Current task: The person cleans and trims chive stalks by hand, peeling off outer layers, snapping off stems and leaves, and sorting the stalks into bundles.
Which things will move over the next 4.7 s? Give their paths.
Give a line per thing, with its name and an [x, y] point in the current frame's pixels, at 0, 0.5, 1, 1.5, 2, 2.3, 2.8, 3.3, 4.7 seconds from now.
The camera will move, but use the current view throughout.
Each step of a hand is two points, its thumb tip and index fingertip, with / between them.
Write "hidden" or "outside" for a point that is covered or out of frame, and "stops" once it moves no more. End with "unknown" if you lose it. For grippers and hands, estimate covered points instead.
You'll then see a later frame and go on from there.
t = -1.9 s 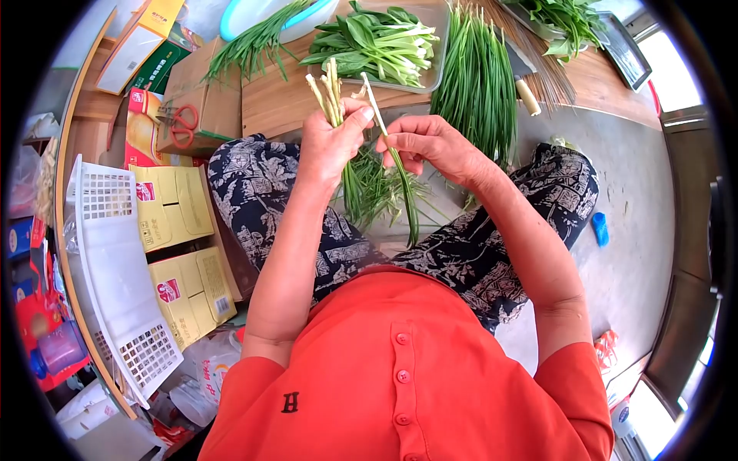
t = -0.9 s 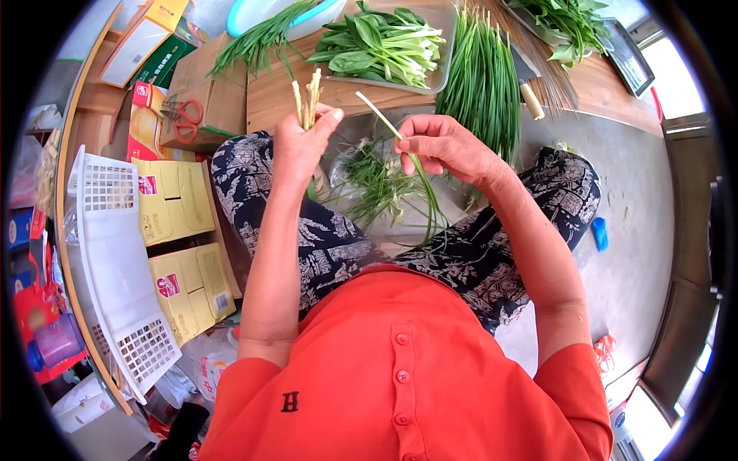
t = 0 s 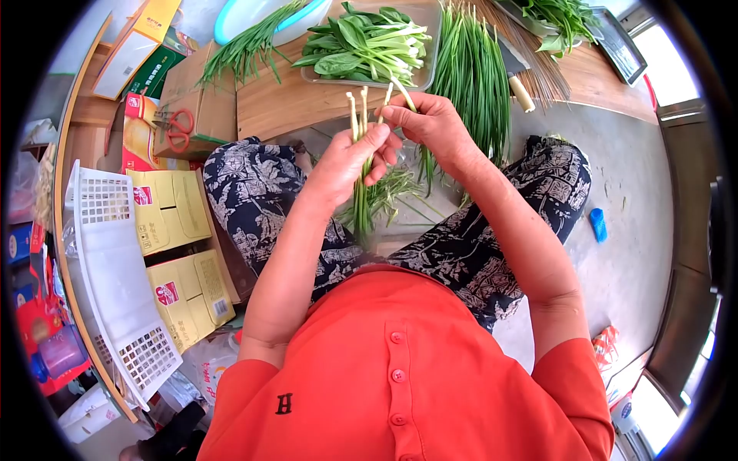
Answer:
bunch of unpeeled chive stalks: [362, 159] [334, 153] [351, 153] [340, 148] [344, 127] [343, 125] [297, 117] [320, 151] [307, 141]
bunch of peeled chive stalks: [423, 133] [434, 126] [426, 140] [423, 155] [424, 157] stops
left hand: [383, 127]/[395, 145] [359, 128]/[369, 135] [386, 125]/[387, 124] [369, 117]/[372, 117] [366, 121]/[361, 123] [361, 115]/[357, 114] [316, 103]/[311, 104] [353, 108]/[352, 109] [309, 94]/[302, 87]
right hand: [387, 110]/[381, 115] [417, 81]/[418, 94] [404, 89]/[394, 101] [384, 127]/[384, 133] [380, 127]/[380, 133] [383, 127]/[383, 136] [393, 133]/[390, 145] [395, 153]/[400, 156] [390, 137]/[390, 147]

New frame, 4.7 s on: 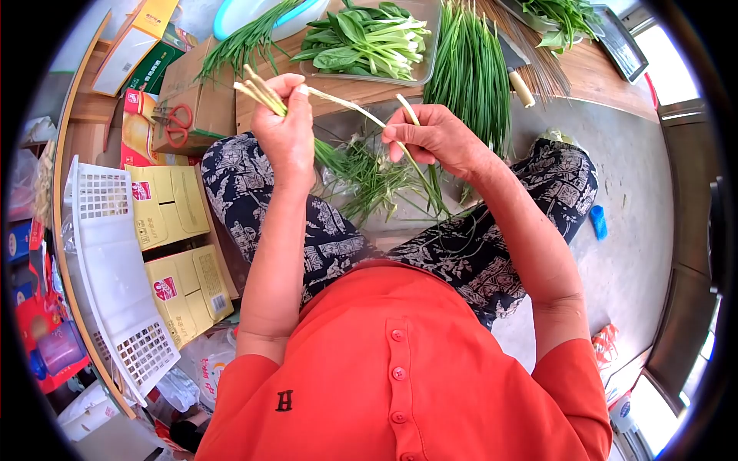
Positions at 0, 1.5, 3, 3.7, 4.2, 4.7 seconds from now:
bunch of unpeeled chive stalks: [304, 134] [339, 142] [284, 116] [340, 139] [340, 138] [341, 130]
bunch of peeled chive stalks: [423, 156] [448, 118] [432, 148] stops
left hand: [307, 86]/[300, 80] [376, 112]/[376, 119] [301, 89]/[298, 91] [377, 104]/[376, 107] [374, 104]/[374, 107] [373, 109]/[373, 114]
right hand: [388, 130]/[388, 140] [427, 65]/[424, 76] [395, 125]/[399, 134] [391, 125]/[391, 134] stops

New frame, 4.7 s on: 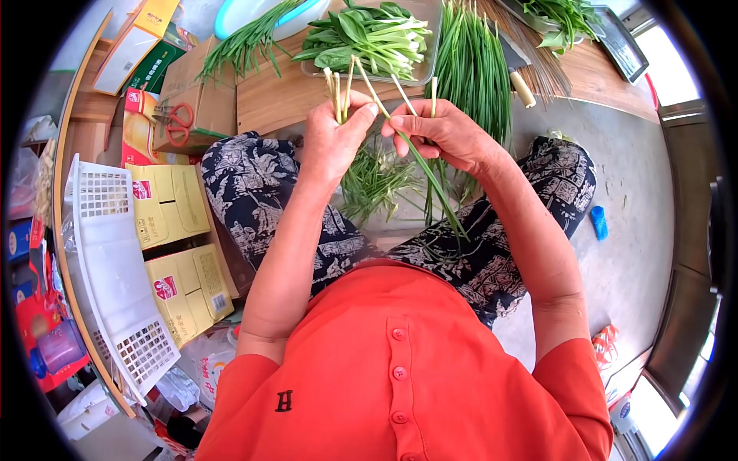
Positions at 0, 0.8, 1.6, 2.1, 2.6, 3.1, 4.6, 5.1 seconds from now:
bunch of unpeeled chive stalks: [343, 129] [275, 116] [343, 144] [358, 148] [339, 149] [352, 132] [343, 145] [334, 123]
bunch of peeled chive stalks: [429, 150] [431, 159] [424, 159] [439, 116] [447, 118] [442, 120] [428, 147] [425, 148]
left hand: [374, 108]/[374, 113] [284, 87]/[284, 91] [377, 116]/[381, 115] [380, 108]/[404, 124] [351, 102]/[372, 110] [391, 118]/[392, 114] [374, 106]/[375, 110] [360, 104]/[359, 106]
right hand: [395, 121]/[389, 134] [396, 140]/[398, 150] [386, 133]/[382, 145] [411, 75]/[414, 88] [425, 64]/[427, 80] [411, 74]/[414, 91] [386, 117]/[382, 130] [393, 116]/[387, 132]

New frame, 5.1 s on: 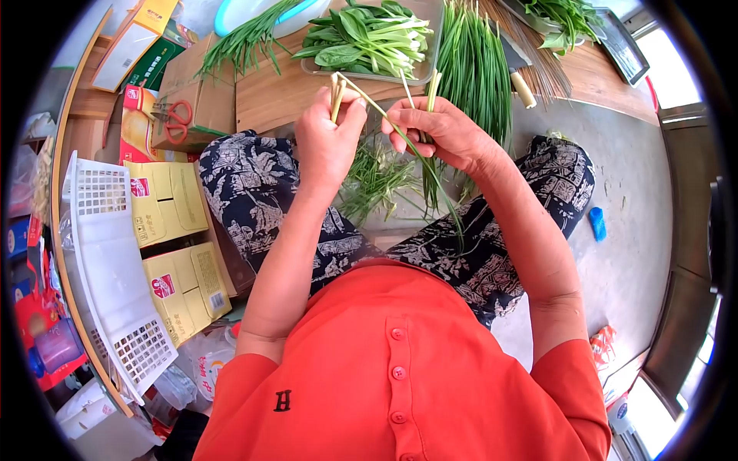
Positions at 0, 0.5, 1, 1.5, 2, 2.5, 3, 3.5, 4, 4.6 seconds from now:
bunch of unpeeled chive stalks: [334, 121] [274, 122] [324, 146] [369, 145] [345, 138] [346, 149] [335, 122] [332, 131] [336, 136] [332, 125]
bunch of peeled chive stalks: [426, 148] [432, 152] [427, 156] [423, 131] [437, 121] [435, 135] [426, 145] stops
left hand: [361, 102]/[359, 104] [289, 95]/[288, 98] [349, 101]/[356, 103] [404, 132]/[404, 147] [377, 115]/[391, 121] [376, 110]/[377, 106] [363, 100]/[364, 99] [366, 96]/[367, 95] [365, 98]/[374, 93] [370, 107]/[372, 103]
right hand: [393, 114]/[388, 130] [401, 129]/[398, 144] [381, 137]/[385, 148] [380, 114]/[375, 115] [414, 76]/[418, 85] [401, 90]/[394, 100] [382, 120]/[380, 119] [383, 118]/[382, 120] [385, 122]/[386, 117] [382, 120]/[388, 120]

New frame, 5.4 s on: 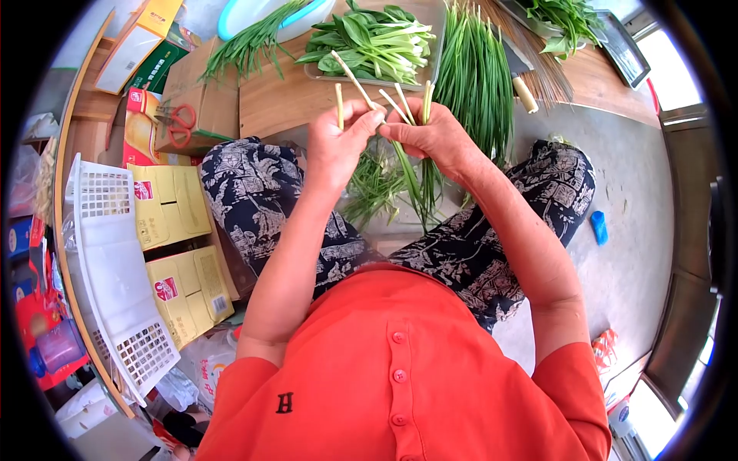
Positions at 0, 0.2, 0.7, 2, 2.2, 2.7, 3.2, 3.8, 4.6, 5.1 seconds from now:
bunch of unpeeled chive stalks: [343, 133] [319, 139] [330, 123] [338, 123] [328, 123] [307, 135] [323, 131] [296, 139] [306, 131] [328, 132]
left hand: [379, 112]/[380, 111] [315, 76]/[328, 85] [366, 106]/[362, 110] [365, 110]/[365, 115] [356, 106]/[359, 108] [271, 88]/[282, 83] [359, 105]/[357, 105] [315, 96]/[315, 97] [343, 94]/[341, 95] [364, 108]/[369, 111]
right hand: [382, 131]/[392, 130] [379, 137]/[387, 136] [381, 132]/[384, 130] [381, 133]/[391, 129] [383, 127]/[386, 130] [391, 129]/[390, 134] [386, 126]/[385, 132] [391, 128]/[385, 142] [381, 139]/[378, 145] [385, 129]/[376, 140]

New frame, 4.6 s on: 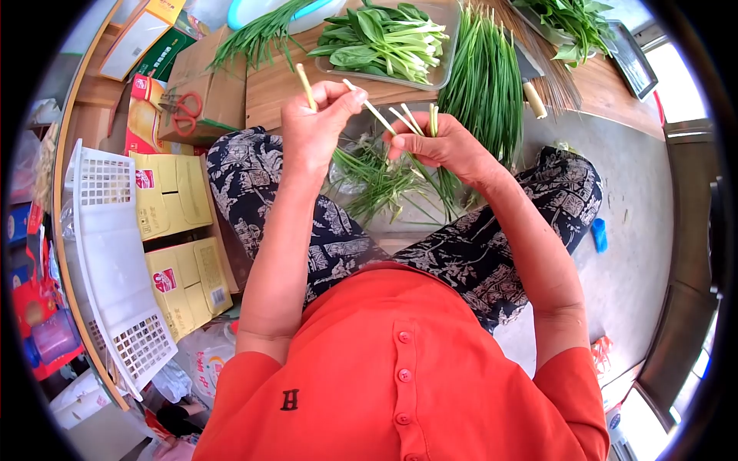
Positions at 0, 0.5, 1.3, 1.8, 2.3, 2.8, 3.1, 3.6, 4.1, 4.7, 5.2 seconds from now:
bunch of unpeeled chive stalks: [321, 124] [343, 127] [350, 116] [352, 126] [405, 139] [414, 130] [410, 132] [416, 134] [427, 135] [412, 119] [413, 114]
bunch of peeled chive stalks: [430, 156] [433, 155] [431, 155] [432, 144] [467, 125] [459, 126] [445, 142] [447, 141] [457, 141] [448, 137] [453, 136]
left hand: [361, 89]/[358, 90] [380, 105]/[385, 108] [378, 97]/[377, 101] [383, 104]/[381, 122] [406, 124]/[421, 123] [411, 123]/[413, 119] [402, 115]/[401, 113] [400, 114]/[393, 114] [359, 103]/[349, 95] [399, 111]/[398, 109] [369, 99]/[377, 105]
right hand: [396, 137]/[392, 143] [401, 128]/[392, 138] [397, 132]/[392, 141] [413, 105]/[401, 119] [454, 71]/[443, 78] [435, 86]/[425, 91] [408, 118]/[408, 119] [409, 118]/[412, 123] [421, 115]/[416, 121] [406, 126]/[416, 126] [408, 123]/[421, 119]

